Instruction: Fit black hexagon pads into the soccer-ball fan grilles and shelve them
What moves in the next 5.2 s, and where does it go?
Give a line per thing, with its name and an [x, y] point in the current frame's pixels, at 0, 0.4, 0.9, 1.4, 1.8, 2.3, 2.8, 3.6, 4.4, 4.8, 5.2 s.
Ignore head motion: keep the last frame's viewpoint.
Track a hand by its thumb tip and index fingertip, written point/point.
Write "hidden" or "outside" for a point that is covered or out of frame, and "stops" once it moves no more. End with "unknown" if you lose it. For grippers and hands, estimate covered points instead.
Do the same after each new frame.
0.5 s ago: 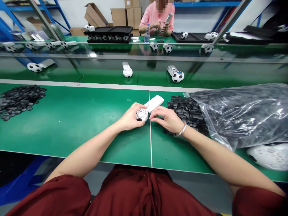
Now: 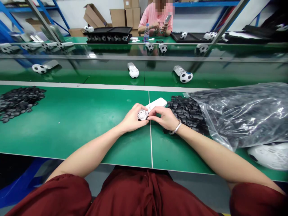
white soccer-ball handheld fan: [149, 110] [152, 109] [228, 79] stops
white soccer-ball handheld fan: [133, 71] [133, 71] [133, 71] [170, 57] [139, 111] [139, 119] [142, 123] [139, 112] [141, 116] [142, 118] [140, 119]
black hexagon pad: hidden hidden [152, 116] [151, 117] hidden hidden hidden [159, 113] [159, 146] stops
left hand: [147, 120]/[148, 111] [146, 119]/[148, 110] [141, 75]/[137, 62] [154, 78]/[157, 67] [138, 123]/[140, 108] [138, 132]/[139, 114] [147, 129]/[138, 113] [133, 118]/[137, 102] [138, 119]/[142, 105] [137, 120]/[145, 106] [149, 126]/[147, 107]
right hand: [148, 117]/[150, 117] [151, 115]/[155, 116] [152, 119]/[150, 115] [151, 119]/[150, 118] [152, 121]/[148, 119] [148, 124]/[152, 121] [152, 123]/[153, 125] [158, 112]/[157, 111] [162, 121]/[161, 121] [159, 117]/[156, 119] [149, 123]/[143, 124]

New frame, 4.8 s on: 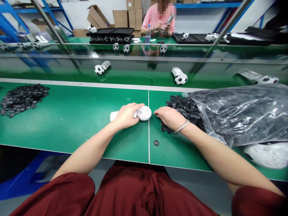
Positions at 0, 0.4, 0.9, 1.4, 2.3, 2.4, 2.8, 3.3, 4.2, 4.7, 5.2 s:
black hexagon pad: [156, 143] [156, 143] [156, 143] [156, 143] [156, 141] [156, 141] [156, 142] [150, 120] [152, 119] [149, 120] [148, 119]
left hand: [136, 117]/[144, 105] [147, 123]/[146, 105] [145, 123]/[145, 107] [146, 122]/[145, 107] [134, 112]/[146, 105] [134, 112]/[146, 105] [137, 113]/[149, 107] [144, 127]/[149, 106] [149, 126]/[149, 107] [151, 124]/[149, 108] [149, 121]/[149, 107]
right hand: [157, 115]/[155, 117] [147, 120]/[141, 121] [145, 119]/[142, 119] [145, 119]/[145, 108] [156, 143]/[157, 140] [156, 144]/[157, 141] [156, 144]/[158, 143] [153, 120]/[149, 121] [154, 119]/[153, 120] [150, 120]/[151, 120] [149, 119]/[153, 118]

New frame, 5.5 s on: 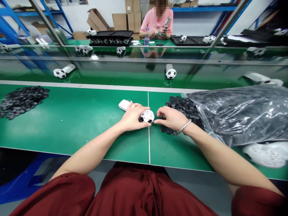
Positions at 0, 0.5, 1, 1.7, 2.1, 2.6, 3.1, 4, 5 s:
white soccer-ball handheld fan: [143, 114] [144, 113] [144, 112] [144, 111] [144, 110] [144, 110] [144, 110] [146, 110] [148, 109]
left hand: [151, 125]/[151, 109] [150, 126]/[153, 112] [145, 127]/[153, 114] [144, 126]/[149, 112] [148, 126]/[150, 112] [147, 126]/[150, 112] [148, 126]/[150, 112] [151, 127]/[152, 112] [143, 122]/[148, 109]
right hand: [155, 121]/[158, 118] [159, 120]/[159, 118] [157, 118]/[156, 119] [151, 123]/[148, 123] [151, 121]/[146, 123] [147, 121]/[147, 121] [148, 121]/[149, 120] [159, 129]/[162, 124] [163, 119]/[164, 120]

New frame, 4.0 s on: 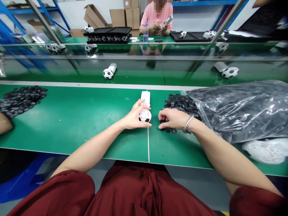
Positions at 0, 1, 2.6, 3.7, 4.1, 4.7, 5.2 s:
white soccer-ball handheld fan: [145, 109] [147, 107] [147, 110] [150, 83] [151, 73] stops
white soccer-ball handheld fan: [266, 150] [266, 150] [266, 150] [282, 148] outside [156, 120] [144, 113]
left hand: [150, 126]/[151, 110] [142, 121]/[147, 107] [148, 120]/[148, 110] unknown
right hand: [159, 128]/[161, 122] [162, 117]/[163, 118] [148, 117]/[148, 118] [241, 145]/[273, 139] outside [179, 119]/[174, 107] [160, 110]/[158, 110]

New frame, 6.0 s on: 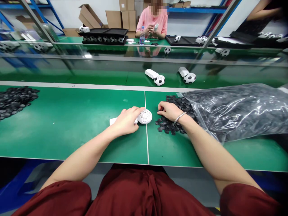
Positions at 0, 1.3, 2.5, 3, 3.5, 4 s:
black hexagon pad: hidden [146, 121] [144, 121] [138, 119] stops
left hand: [135, 123]/[145, 109] [146, 126]/[145, 110] [141, 122]/[144, 110] [133, 114]/[145, 109] [141, 126]/[146, 110] [147, 127]/[146, 110]
right hand: [159, 112]/[159, 111] [146, 122]/[147, 123] [154, 123]/[155, 119] [156, 122]/[155, 122] [152, 121]/[149, 122] [146, 123]/[146, 124]

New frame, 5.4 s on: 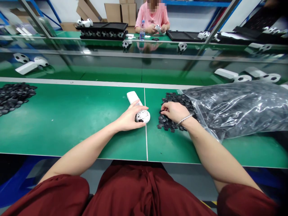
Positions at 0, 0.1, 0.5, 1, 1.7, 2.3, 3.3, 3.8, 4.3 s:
black hexagon pad: [161, 112] [159, 112] [156, 110] [151, 113] [148, 117] [146, 119] [145, 119] [145, 120] hidden
right hand: [162, 112]/[162, 112] [161, 111]/[161, 111] [155, 112]/[153, 111] [153, 115]/[151, 114] [147, 120]/[143, 122] [146, 120]/[148, 114] [146, 120]/[148, 115] [155, 114]/[154, 113] [153, 113]/[150, 112]

